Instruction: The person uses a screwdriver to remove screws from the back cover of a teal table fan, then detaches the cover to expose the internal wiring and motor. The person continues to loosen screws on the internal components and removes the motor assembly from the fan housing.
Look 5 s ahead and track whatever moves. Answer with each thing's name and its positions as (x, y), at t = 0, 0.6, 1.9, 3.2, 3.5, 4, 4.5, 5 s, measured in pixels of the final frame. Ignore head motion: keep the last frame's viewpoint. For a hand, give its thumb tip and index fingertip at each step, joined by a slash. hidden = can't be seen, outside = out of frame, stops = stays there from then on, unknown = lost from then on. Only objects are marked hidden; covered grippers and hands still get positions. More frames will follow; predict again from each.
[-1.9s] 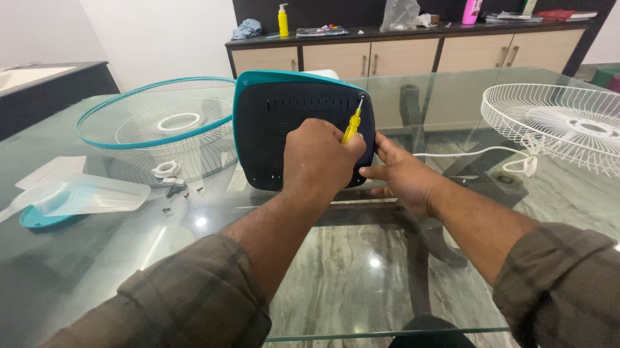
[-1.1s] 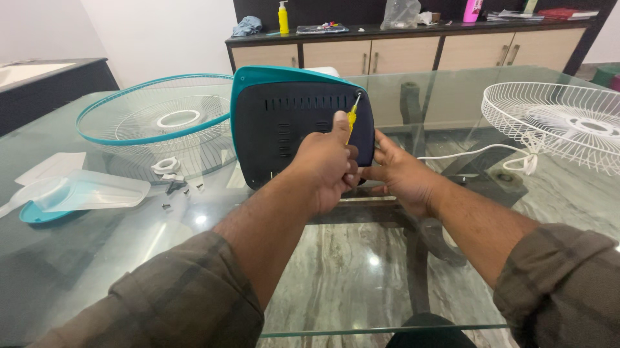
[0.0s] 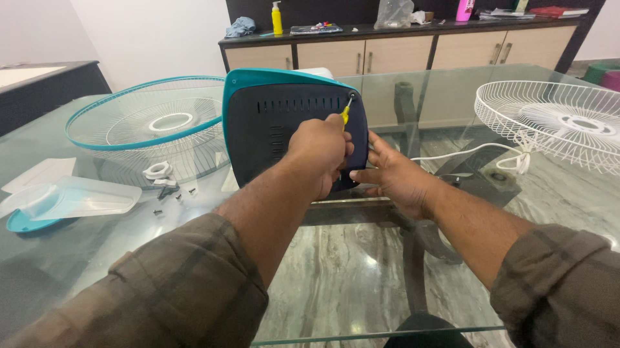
yellow screwdriver: (346, 114) (349, 111) (347, 129) (204, 163) (207, 163) (211, 175) (215, 179) (222, 186)
black vented cover plate: (293, 135) (292, 136) (293, 140) (305, 147) (313, 148) (302, 210) (314, 217) (316, 219)
teal fan base housing: (269, 77) (269, 77) (269, 79) (305, 125) stops
left hand: (337, 120)/(348, 137) (345, 115)/(351, 131) (339, 113)/(356, 129) (243, 177)/(226, 169) (247, 178)/(227, 169) (241, 198)/(224, 190) (234, 200)/(231, 194) (247, 204)/(231, 203)
right hand: (353, 175)/(361, 127) (352, 175)/(360, 126) (355, 170)/(366, 132) (369, 111)/(363, 108) (394, 123)/(386, 118) (386, 262)/(390, 246) (403, 267)/(387, 251) (475, 177)/(489, 164)

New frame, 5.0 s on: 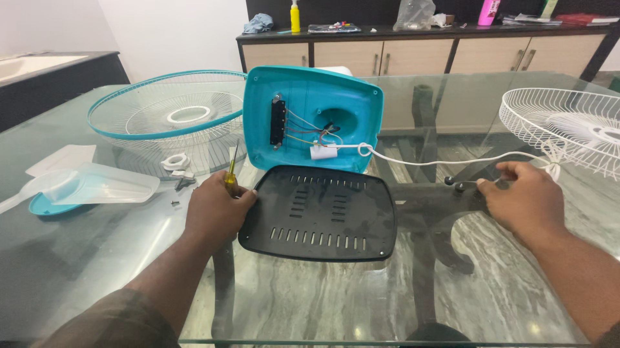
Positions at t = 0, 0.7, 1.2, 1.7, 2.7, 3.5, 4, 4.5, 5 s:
yellow screwdriver: (231, 176) (245, 179) (245, 183) (246, 184) (241, 182) (242, 183) stops
black rubber foot with screw: (483, 187) (425, 199) (364, 211) stops
right hand: (482, 181)/(498, 169) (416, 194)/(415, 185) (402, 201)/(409, 196) (397, 205)/(398, 216) (385, 267)/(399, 217) (470, 187)/(466, 176) (447, 188)/(445, 178) (418, 190)/(418, 182) (325, 227)/(321, 221)

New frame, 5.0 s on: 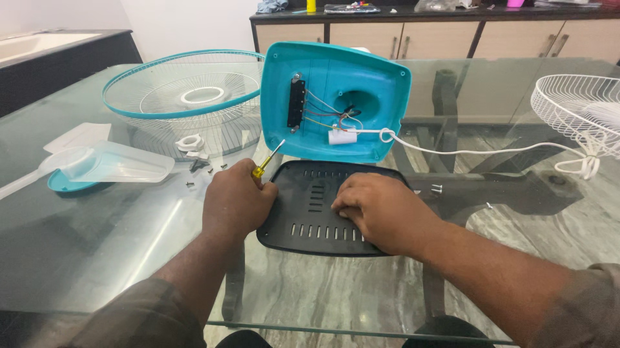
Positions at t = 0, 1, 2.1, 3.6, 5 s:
small silver screws: (437, 189) (437, 189) (420, 189) (461, 178) (461, 178)
right hand: (344, 215)/(339, 208) (457, 197)/(453, 189) (416, 185)/(420, 183) (419, 194)/(427, 193) (391, 207)/(390, 188)

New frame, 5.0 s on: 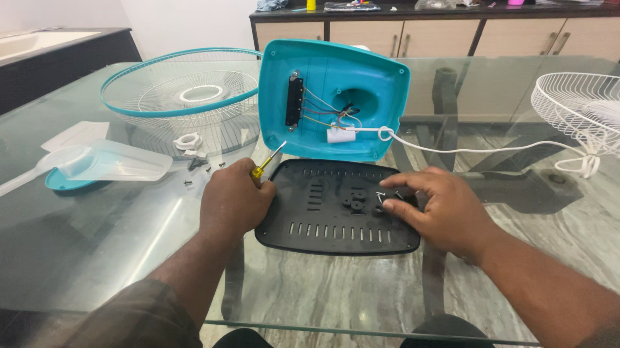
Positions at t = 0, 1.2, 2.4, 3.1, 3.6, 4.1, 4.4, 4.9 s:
yellow screwdriver: (260, 170) (277, 190) (269, 176) (313, 202) (291, 212) (213, 216) (227, 265) (128, 245)
black vented cover plate: (337, 206) (379, 207) (416, 195) (402, 207) (373, 217) (267, 232) (205, 237) (155, 230)
left hand: (268, 186)/(255, 182) (291, 197)/(274, 201) (275, 184)/(263, 185) (326, 213)/(317, 205) (302, 222)/(282, 219) (235, 228)/(203, 230) (241, 332)/(217, 276) (160, 293)/(147, 259)
right hand: (389, 205)/(388, 186) (423, 171)/(434, 173) (373, 261)/(397, 231) (368, 247)/(369, 221) (432, 199)/(438, 184) (323, 224)/(346, 198) (273, 237)/(300, 202) (236, 256)/(247, 211)

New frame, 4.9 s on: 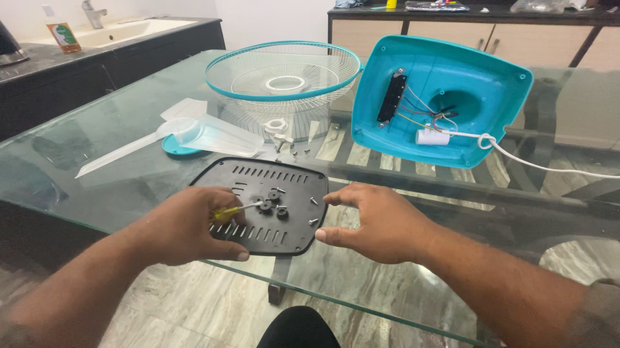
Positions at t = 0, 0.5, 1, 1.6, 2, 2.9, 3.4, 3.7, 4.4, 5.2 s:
yellow screwdriver: (229, 213) (202, 207) (181, 195) (168, 191) (168, 187) (428, 171) (528, 178) (518, 167) (520, 168) (450, 175)
black vented cover plate: (260, 203) (244, 198) (226, 188) (221, 187) (221, 185) (238, 176) stops
teal fan base housing: (438, 102) (438, 102) (438, 102) (438, 102) (438, 102) (438, 102) (438, 102) (440, 97) (446, 107) (456, 103)
left hand: (252, 260)/(240, 227) (231, 248)/(216, 226) (208, 235)/(199, 216) (199, 233)/(191, 213) (201, 225)/(191, 208) (445, 179)/(439, 180) (352, 150)/(323, 116) (353, 160)/(349, 116) (355, 157)/(349, 125) (448, 215)/(452, 161)
right hand: (321, 239)/(329, 199) (323, 240)/(325, 207) (325, 239)/(326, 211) (327, 240)/(328, 217) (328, 237)/(328, 213) (427, 200)/(419, 184) (533, 163)/(512, 162) (523, 152)/(502, 150) (506, 157)/(491, 156) (446, 159)/(423, 170)

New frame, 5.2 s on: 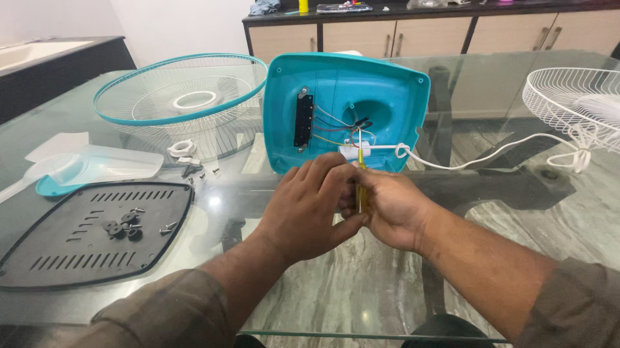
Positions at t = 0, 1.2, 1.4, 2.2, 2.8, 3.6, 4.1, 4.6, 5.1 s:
yellow screwdriver: (361, 179) (348, 185) (349, 186) (358, 182) (361, 179) (367, 176) (364, 176) (370, 175) (369, 178)
left hand: (361, 221)/(353, 169) (360, 223)/(353, 174) (361, 224)/(353, 173) (364, 221)/(357, 167) (365, 216)/(354, 168) (366, 195)/(337, 160) (282, 164)/(271, 144) stops
right hand: (356, 163)/(337, 177) (358, 177)/(336, 180) (360, 175)/(338, 175) (367, 171)/(347, 174) (376, 174)/(354, 172) (387, 175)/(365, 173) (374, 172)/(360, 181) (369, 172)/(369, 179) (380, 176)/(358, 180)

